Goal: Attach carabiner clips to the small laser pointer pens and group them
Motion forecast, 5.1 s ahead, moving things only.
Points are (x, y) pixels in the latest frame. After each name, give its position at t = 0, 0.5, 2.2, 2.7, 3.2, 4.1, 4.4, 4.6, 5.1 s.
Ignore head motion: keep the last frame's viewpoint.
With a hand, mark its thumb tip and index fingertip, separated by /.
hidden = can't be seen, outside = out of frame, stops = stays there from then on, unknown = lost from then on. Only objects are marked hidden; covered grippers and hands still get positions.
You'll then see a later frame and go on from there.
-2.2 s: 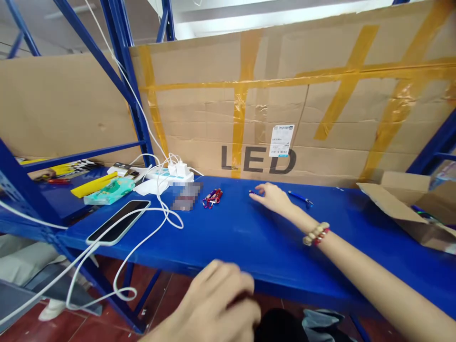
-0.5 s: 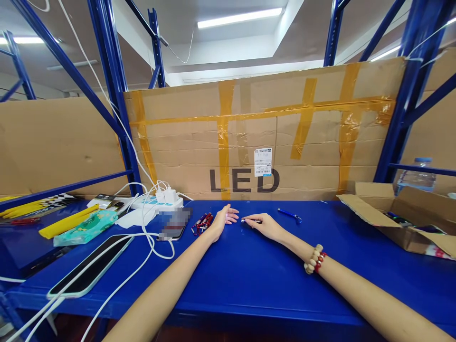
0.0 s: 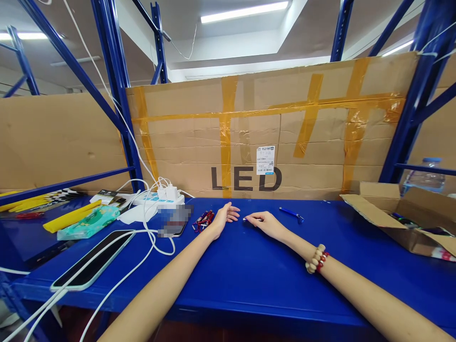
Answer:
blue laser pen with carabiner: (253, 219) (252, 220) (291, 215) stops
left hand: (229, 205)/(239, 211) (230, 203)/(240, 212) (213, 215)/(207, 214) (219, 213)/(213, 214) (218, 219)/(216, 218) (239, 207)/(239, 209) (237, 205)/(235, 215) (239, 206)/(239, 215) (233, 204)/(236, 214)

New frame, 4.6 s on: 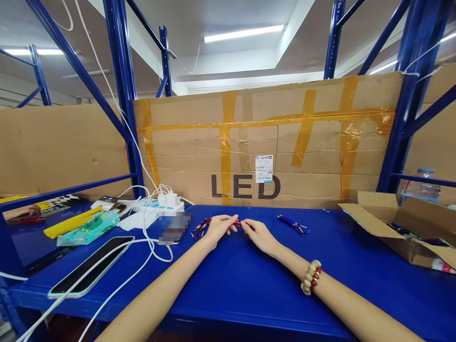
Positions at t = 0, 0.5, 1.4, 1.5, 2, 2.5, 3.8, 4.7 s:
red laser pen with carabiner: (239, 223) (243, 224) (247, 224) (248, 225) (247, 225) (248, 228) (245, 225) (244, 224)
left hand: (238, 214)/(238, 223) (232, 212)/(235, 222) (223, 209)/(231, 214) (223, 209)/(231, 214) (223, 209)/(231, 214) (227, 214)/(233, 218) stops
right hand: (241, 222)/(239, 229) (238, 223)/(242, 233) (239, 222)/(246, 232) (239, 223)/(247, 233) (240, 223)/(243, 231) (237, 228)/(241, 233) (236, 226)/(239, 228) (238, 222)/(235, 229)

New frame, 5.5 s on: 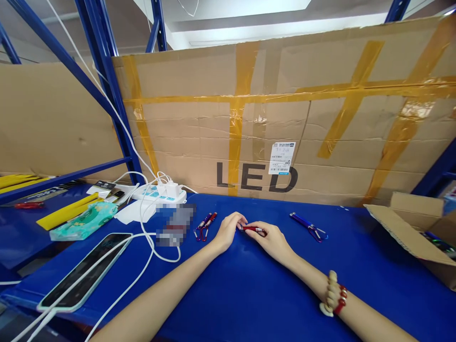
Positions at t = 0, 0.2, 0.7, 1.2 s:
left hand: (241, 216)/(246, 223) (241, 216)/(246, 223) (233, 212)/(239, 216) (235, 212)/(241, 217)

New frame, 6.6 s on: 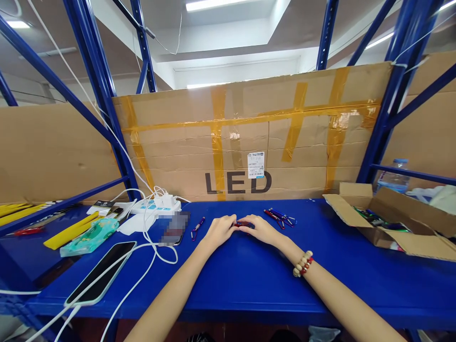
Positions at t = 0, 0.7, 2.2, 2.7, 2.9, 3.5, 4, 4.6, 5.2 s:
left hand: (236, 226)/(233, 226) (236, 224)/(236, 225) (238, 221)/(237, 219) (221, 207)/(227, 209) (221, 207)/(228, 211) (218, 209)/(224, 212) stops
right hand: (239, 227)/(237, 224) (240, 230)/(239, 225) (242, 219)/(240, 226) (241, 219)/(243, 227) (239, 223)/(244, 230) (240, 222)/(242, 228) (239, 225)/(242, 229) (240, 224)/(247, 230) (241, 220)/(243, 228)

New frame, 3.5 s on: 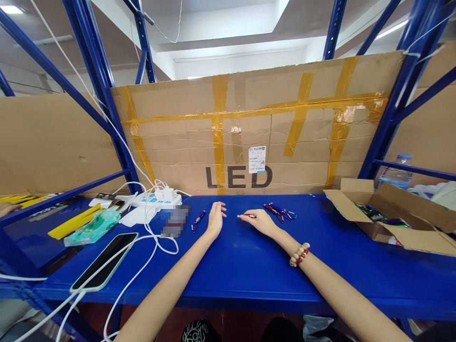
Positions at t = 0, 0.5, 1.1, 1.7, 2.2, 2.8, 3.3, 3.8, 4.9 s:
left hand: (218, 202)/(225, 206) (219, 202)/(225, 206) (219, 203)/(226, 206) (221, 202)/(227, 208) (224, 203)/(230, 210) (226, 202)/(238, 206) (229, 203)/(240, 208) stops

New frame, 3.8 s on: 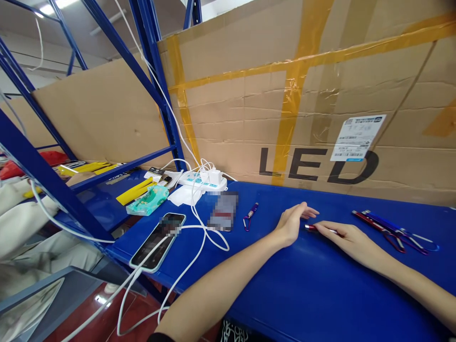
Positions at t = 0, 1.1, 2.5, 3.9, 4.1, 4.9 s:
red laser pen with carabiner: (324, 230) (323, 232) (368, 220) (381, 228) stops
blue laser pen with carabiner: (251, 215) (251, 215) hidden hidden hidden (316, 222)
left hand: (303, 203)/(320, 214) (302, 201)/(318, 215) (263, 208)/(256, 203) (335, 217)/(316, 218) (326, 217)/(313, 217) (318, 218)/(303, 229)
right hand: (317, 228)/(310, 232) (318, 223)/(315, 235) (359, 217)/(350, 214) (324, 224)/(311, 231) (324, 223)/(316, 233) (313, 227)/(306, 223)

